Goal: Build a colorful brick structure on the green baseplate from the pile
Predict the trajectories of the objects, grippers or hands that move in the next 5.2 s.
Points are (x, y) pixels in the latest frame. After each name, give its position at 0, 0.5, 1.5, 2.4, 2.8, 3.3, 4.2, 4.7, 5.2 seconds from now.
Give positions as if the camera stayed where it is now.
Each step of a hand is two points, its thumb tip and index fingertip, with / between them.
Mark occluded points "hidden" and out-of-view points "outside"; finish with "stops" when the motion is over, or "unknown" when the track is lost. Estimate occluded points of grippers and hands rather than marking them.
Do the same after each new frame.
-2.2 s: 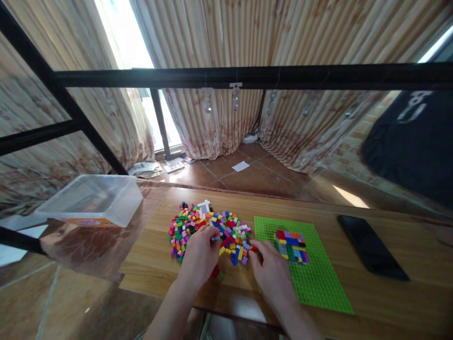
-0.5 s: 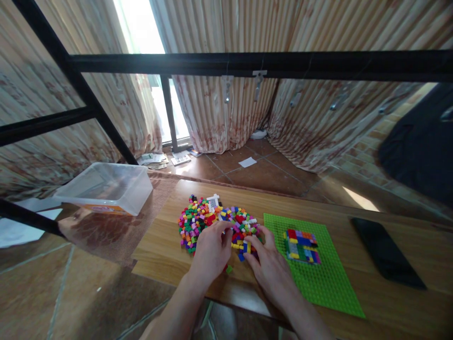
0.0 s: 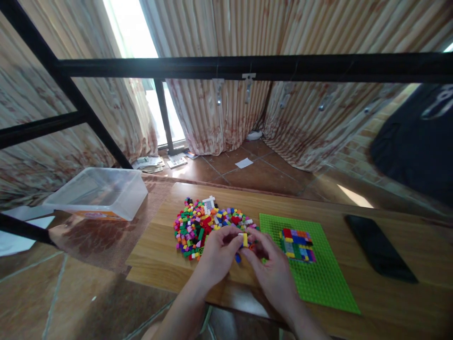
small blue brick: (240, 235) (250, 245) (250, 240) (252, 238) (255, 243) (261, 230) (248, 233) (262, 237) (262, 242)
narrow yellow brick: (245, 240) (255, 245) (253, 243) hidden hidden hidden hidden hidden hidden
left hand: (245, 238)/(249, 238) (254, 241)/(253, 245) (216, 231)/(223, 224) (255, 245)/(253, 241) (223, 231)/(228, 232) (239, 269)/(242, 275) (242, 274)/(250, 283) (242, 242)/(250, 244) (191, 192)/(197, 191)
right hand: (247, 247)/(244, 232) (254, 242)/(250, 244) (255, 248)/(249, 239) (251, 242)/(251, 248) (258, 238)/(252, 241) (263, 227)/(259, 226) (250, 231)/(247, 227) (264, 234)/(260, 228) (262, 242)/(257, 237)

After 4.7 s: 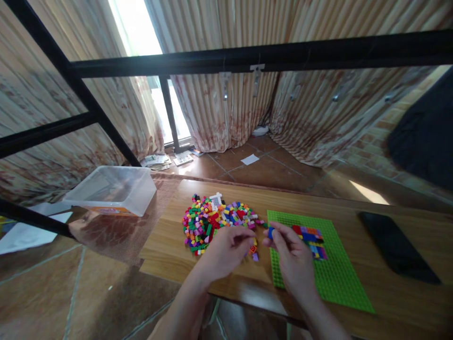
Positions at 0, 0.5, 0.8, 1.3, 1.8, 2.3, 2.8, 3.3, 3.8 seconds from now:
small black brick: hidden hidden hidden hidden hidden (278, 236) (276, 235) (274, 236) (319, 231)
small blue brick: (270, 233) (271, 238) (265, 240) (263, 241) hidden hidden hidden hidden hidden
small dark brown brick: hidden hidden hidden hidden hidden hidden (223, 202) (224, 202) (273, 215)
left hand: (251, 238)/(258, 240) (199, 189)/(204, 188) (192, 198)/(198, 194) (196, 200)/(200, 198) (224, 207)/(225, 206) (272, 238)/(284, 232) (219, 198)/(222, 201) (223, 203)/(224, 202) (276, 222)/(272, 218)
right hand: (273, 231)/(269, 224) (271, 239)/(265, 234) (263, 245)/(258, 235) (264, 244)/(259, 235) (265, 238)/(259, 230) (283, 237)/(275, 233) (281, 236)/(272, 232) (278, 237)/(270, 233) (324, 235)/(316, 225)

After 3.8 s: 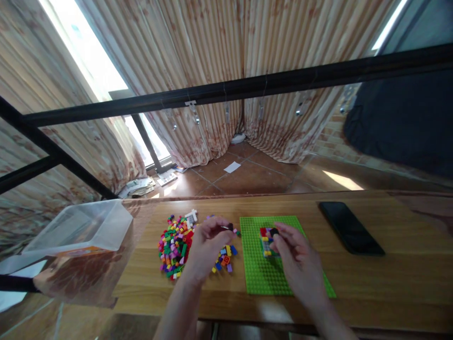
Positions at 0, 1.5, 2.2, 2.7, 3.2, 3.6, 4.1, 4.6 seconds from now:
small black brick: (274, 232) hidden (233, 251) (277, 240) (289, 240) stops
left hand: (232, 234)/(231, 229) (215, 235)/(220, 233) (209, 245)/(214, 242) (211, 240)/(213, 236) (224, 234)/(227, 234) (225, 235)/(229, 235) (225, 236)/(229, 236) (228, 239)/(234, 239)
right hand: (275, 237)/(273, 227) (247, 263)/(239, 263) (233, 254)/(230, 250) (278, 244)/(274, 236) (288, 241)/(287, 239) (287, 244)/(286, 241) (286, 243)/(286, 242) (285, 243)/(287, 244)

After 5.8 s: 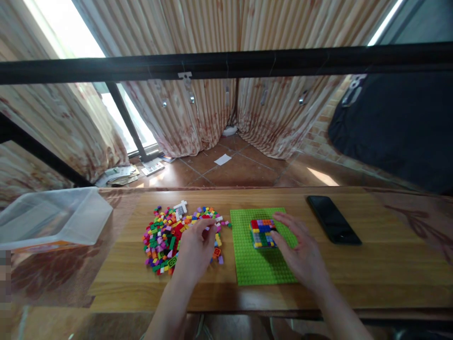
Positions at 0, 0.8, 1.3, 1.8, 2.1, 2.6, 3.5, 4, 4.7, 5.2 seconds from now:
long yellow brick: hidden (216, 241) (216, 241) (213, 238) (222, 235) (278, 234) (276, 235) stops
left hand: (214, 228)/(219, 225) (191, 224)/(195, 220) (185, 224)/(190, 220) (188, 226)/(191, 222) (207, 232)/(211, 229) (265, 259)/(269, 239) (276, 265)/(275, 236) (277, 264)/(273, 234) (279, 269)/(274, 237) unknown
right hand: (275, 232)/(273, 219) (231, 250)/(226, 247) (223, 247)/(220, 239) (219, 243)/(212, 233) (228, 241)/(222, 230) (280, 237)/(281, 235) (280, 236)/(279, 237) (277, 229)/(276, 231) (276, 232)/(279, 235) (246, 258)/(238, 255)

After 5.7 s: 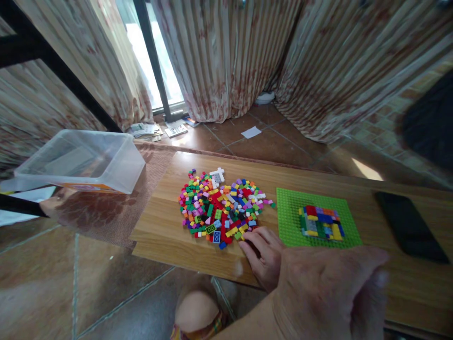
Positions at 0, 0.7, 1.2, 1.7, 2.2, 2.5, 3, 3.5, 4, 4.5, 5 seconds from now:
small yellow brick: (239, 237) (243, 234) (300, 236) (363, 237) (352, 235) (348, 235) (343, 235) stops
right hand: (244, 243)/(239, 240) (244, 239)/(240, 235) (304, 246)/(281, 242) (364, 240)/(353, 235) (354, 240)/(346, 236) (350, 239)/(345, 234) (352, 226)/(336, 231) (349, 229)/(335, 231) (382, 225)/(348, 224) (354, 221)/(349, 216) (260, 239)/(259, 223)

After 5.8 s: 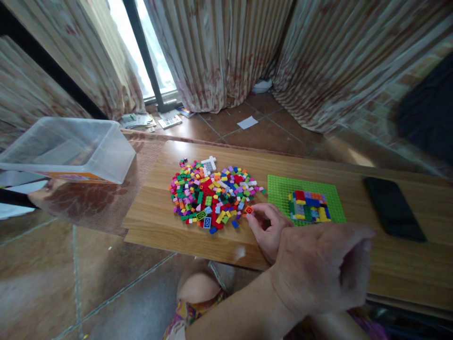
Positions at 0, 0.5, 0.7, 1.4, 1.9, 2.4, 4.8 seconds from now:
orange square brick: (249, 210) (280, 203) (297, 199) (319, 199) (351, 198) (329, 206) (322, 207)
left hand: (359, 249)/(378, 238) (305, 200)/(311, 189) (283, 188)/(276, 181) (317, 203)/(307, 195) (318, 212)/(310, 203) (326, 235)/(318, 208) (351, 251)/(374, 238)
right hand: (251, 214)/(250, 211) (277, 213)/(272, 209) (294, 205)/(297, 198) (314, 211)/(311, 197) (351, 203)/(340, 197) (326, 210)/(319, 202) unknown

